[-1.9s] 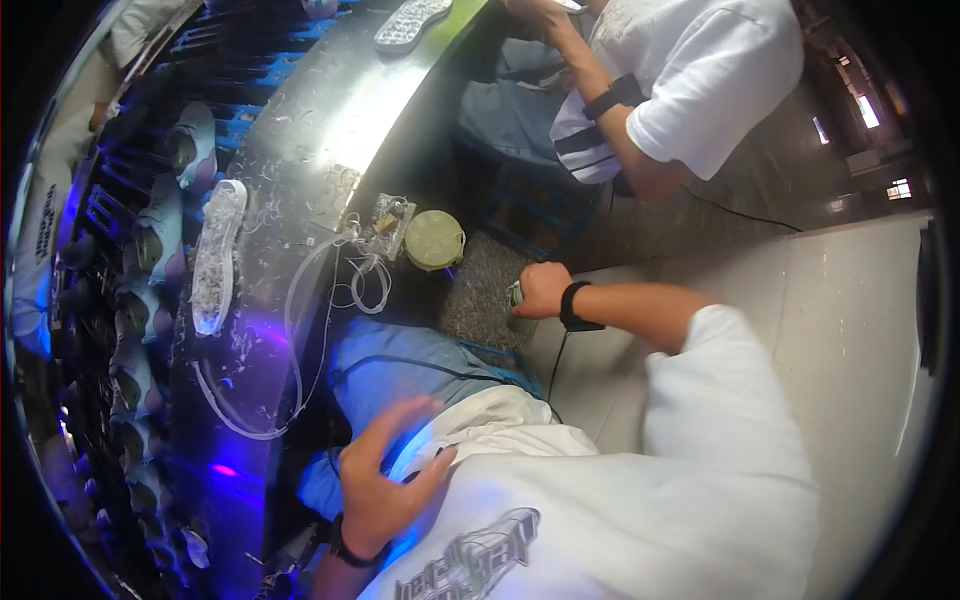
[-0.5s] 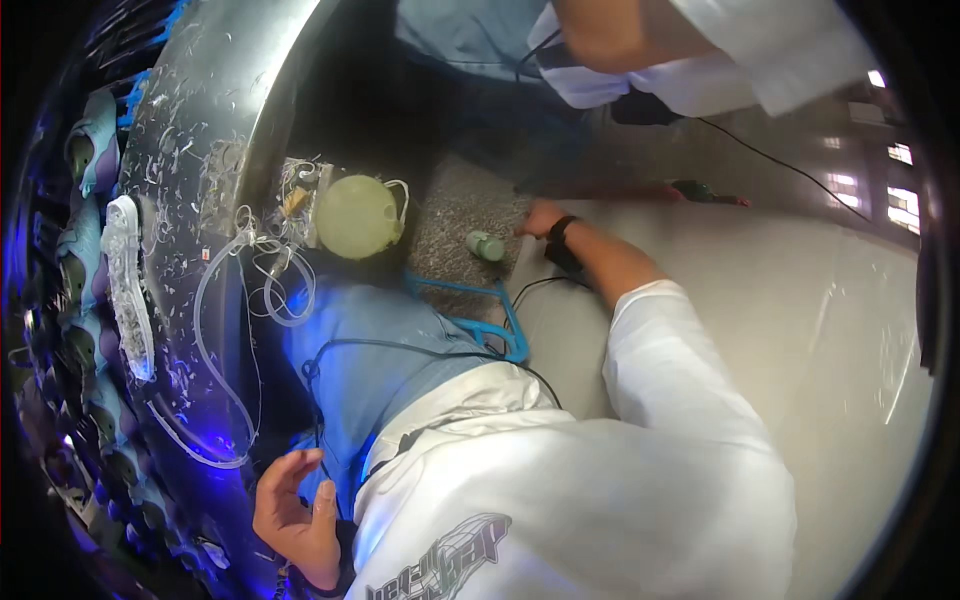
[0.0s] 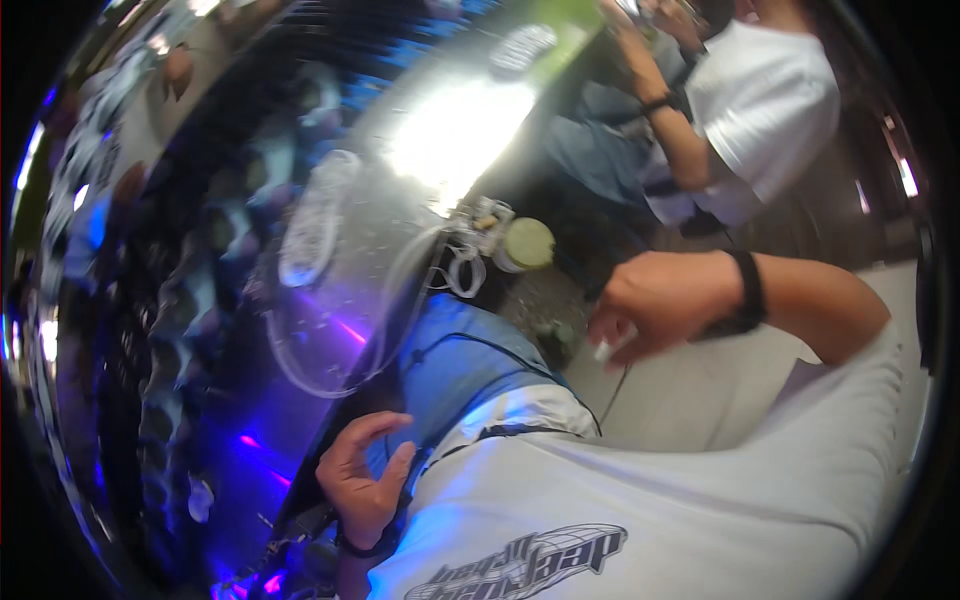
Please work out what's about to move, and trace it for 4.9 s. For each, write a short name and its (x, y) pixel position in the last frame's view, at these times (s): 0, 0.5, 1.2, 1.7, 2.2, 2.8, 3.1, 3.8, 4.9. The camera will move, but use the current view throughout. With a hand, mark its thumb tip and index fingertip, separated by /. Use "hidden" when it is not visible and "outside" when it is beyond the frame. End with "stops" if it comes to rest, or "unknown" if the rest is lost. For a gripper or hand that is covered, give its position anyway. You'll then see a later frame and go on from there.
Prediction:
black glue brush with hose: hidden hidden (279, 263) (366, 226) (441, 197) (402, 243) (314, 347) (280, 402) (284, 397)
light blue and pink shoe upper: hidden (316, 93) (316, 93) (316, 93) (326, 98) (247, 347) (233, 475) (212, 486) (195, 499)
left hand: (407, 443)/(391, 419) (308, 440)/(310, 438) (327, 447)/(319, 441) (275, 174)/(261, 179) (336, 88)/(311, 91) (213, 362)/(252, 321) (233, 510)/(227, 474) (258, 481)/(220, 470) (232, 504)/(203, 484)
right hand: (614, 368)/(608, 345) (272, 321)/(285, 314) (271, 301)/(289, 304) (394, 289)/(389, 303) (474, 254)/(466, 269) (448, 303)/(418, 289) (363, 382)/(344, 358) (306, 420)/(306, 408) (320, 418)/(301, 395)

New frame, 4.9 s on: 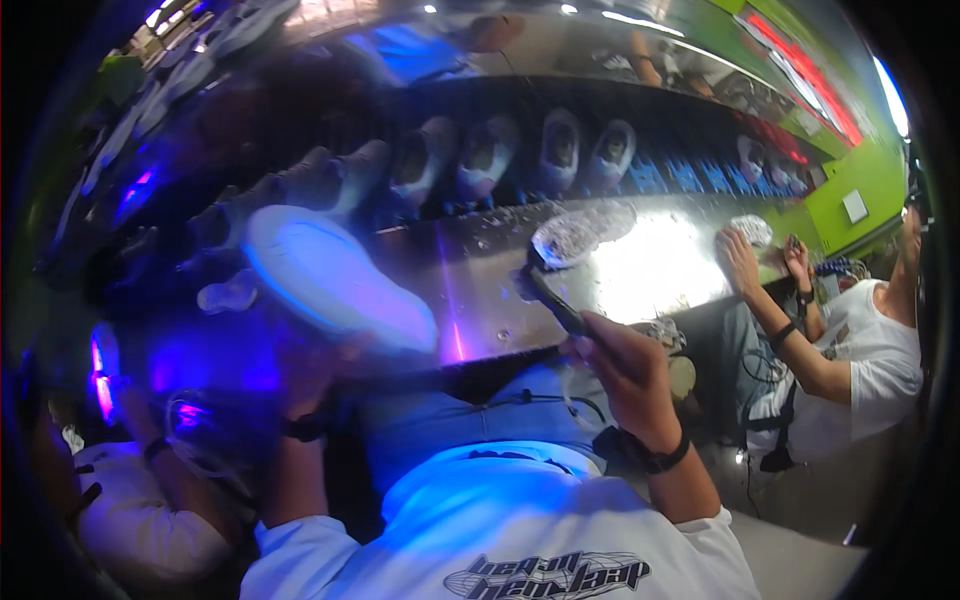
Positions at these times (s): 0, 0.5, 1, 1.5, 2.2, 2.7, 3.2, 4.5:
black glue brush with hose: (558, 307) (511, 312) (464, 327) (449, 351) (443, 371) (443, 380) (451, 399) (445, 288)
light blue and pink shoe upper: (339, 285) (373, 313) (379, 384) (384, 394) (381, 394) (379, 392) (381, 381) (384, 276)
left hand: (356, 330)/(329, 281) (408, 348)/(359, 284) (416, 406)/(377, 361) (420, 416)/(381, 388) (415, 416)/(379, 393) (406, 411)/(379, 385) (417, 396)/(383, 355) (408, 315)/(398, 262)
right hand: (580, 348)/(574, 320) (535, 335)/(529, 336) (486, 340)/(480, 345) (471, 358)/(467, 369) (465, 376)/(463, 375) (468, 389)/(466, 395) (484, 415)/(481, 404) (472, 303)/(462, 283)

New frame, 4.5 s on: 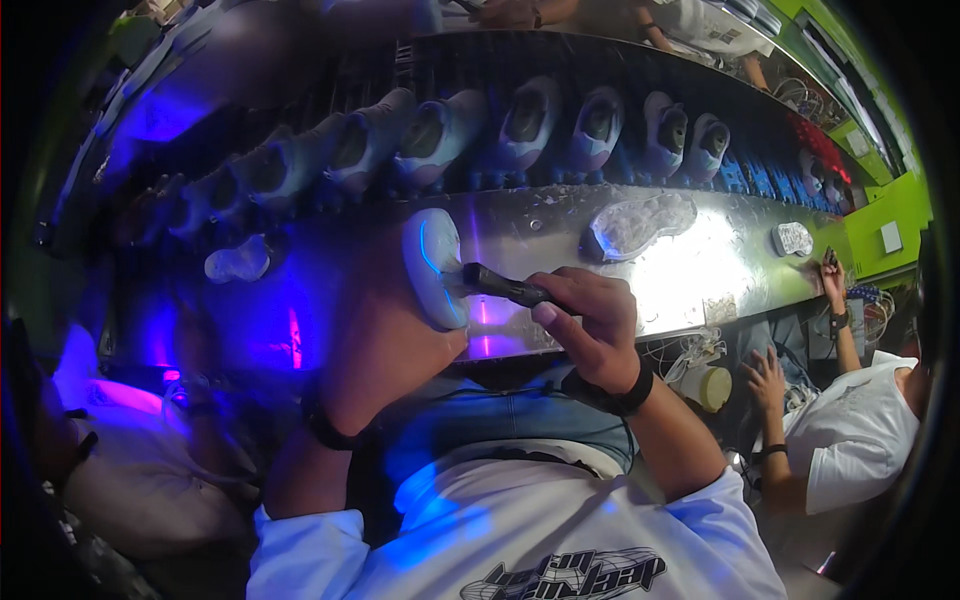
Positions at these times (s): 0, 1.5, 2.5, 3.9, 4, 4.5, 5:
black glue brush with hose: (507, 288) (538, 321) (593, 387) (643, 317) (648, 316) (656, 337) (689, 349)
light blue and pink shoe upper: (434, 270) (456, 366) (444, 337) (477, 351) (488, 349) (507, 358) (608, 331)
left hand: (456, 315)/(449, 251) (449, 401)/(425, 292) (401, 315)/(402, 270) (454, 382)/(502, 397) (460, 375)/(520, 399) (487, 385)/(533, 417) (558, 269)/(604, 287)
right hand: (540, 311)/(528, 284) (579, 349)/(579, 327) (647, 404)/(645, 374) (722, 330)/(703, 280) (721, 330)/(702, 279) (696, 350)/(684, 314) (718, 375)/(711, 357)

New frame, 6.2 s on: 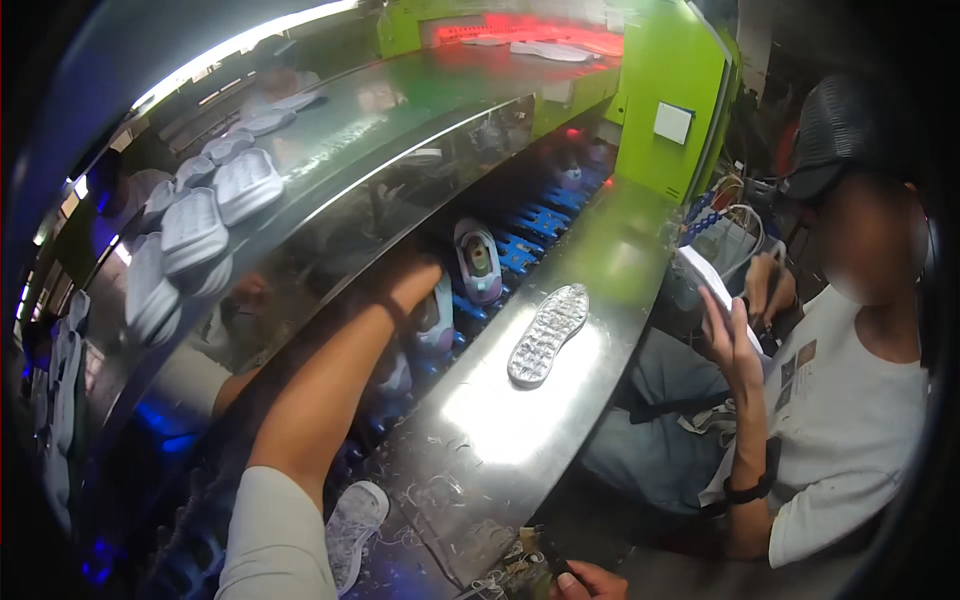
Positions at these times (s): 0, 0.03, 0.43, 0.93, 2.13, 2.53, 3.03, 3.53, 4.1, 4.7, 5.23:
black glue brush with hose: (550, 558) (556, 559) outside outside outside outside outside outside outside outside outside
light blue and pink shoe upper: (390, 372) (390, 372) (372, 358) outside outside outside outside outside outside outside outside
left hand: (434, 273)/(423, 271) (434, 281)/(421, 283) (372, 308)/(364, 313) outside/(279, 574) outside outside outside outside outside outside outside
right hand: (559, 576)/(557, 566) (564, 579)/(562, 569) outside outside outside outside outside outside outside outside outside

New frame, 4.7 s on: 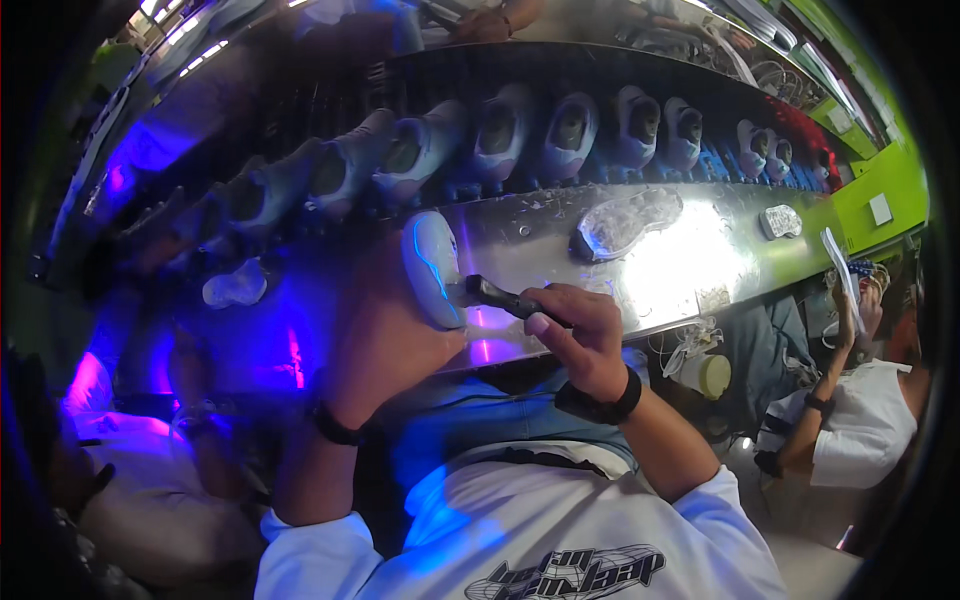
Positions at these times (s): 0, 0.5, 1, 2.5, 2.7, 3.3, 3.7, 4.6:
black glue brush with hose: (506, 300) (507, 317) (533, 302) (631, 386) (641, 362) (660, 331) (668, 324) (786, 320)
light blue and pink shoe upper: (432, 270) (405, 250) (462, 360) (464, 338) (479, 349) (479, 352) (491, 345) (742, 228)
left hand: (460, 325)/(441, 247) (413, 316)/(381, 218) (458, 411)/(419, 301) (415, 374)/(414, 293) (414, 366)/(419, 300) (430, 378)/(455, 349) (459, 381)/(513, 401) (741, 190)/(732, 188)
right hand: (533, 322)/(522, 299) (520, 337)/(518, 322) (575, 328)/(571, 314) (688, 404)/(686, 376) (707, 379)/(706, 350) (729, 337)/(726, 298) (714, 338)/(706, 299) (791, 343)/(776, 335)

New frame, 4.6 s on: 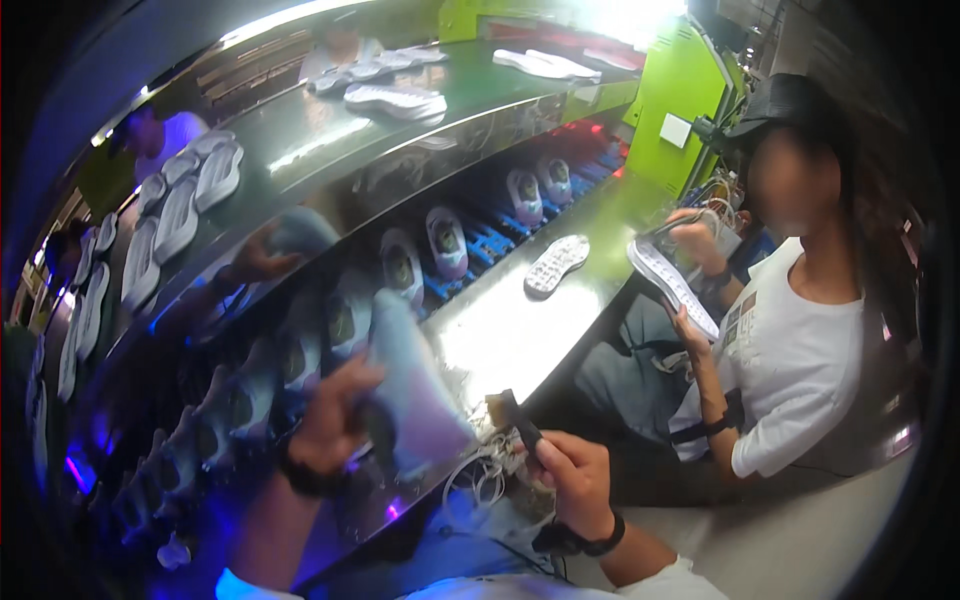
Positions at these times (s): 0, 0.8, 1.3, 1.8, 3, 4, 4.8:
black glue brush with hose: (525, 429) (533, 432) (534, 454) (393, 512) (328, 557) (334, 596) (307, 554)
light blue and pink shoe upper: (415, 387) (494, 214) stops
light blue and pink shoe upper: (401, 267) (401, 267) (395, 290) (246, 499) (306, 592) (292, 588) (282, 544)
left hand: (381, 367)/(404, 345) (471, 209)/(462, 210) (373, 261)/(383, 270) (279, 527)/(237, 490) (327, 596)/(285, 587) (309, 591)/(271, 568) (291, 564)/(241, 528)
right hand: (540, 450)/(521, 449) (545, 440)/(538, 444) (545, 469)/(536, 473) (414, 533)/(417, 523) (340, 561)/(349, 563) outside/(355, 596) (329, 559)/(316, 545)

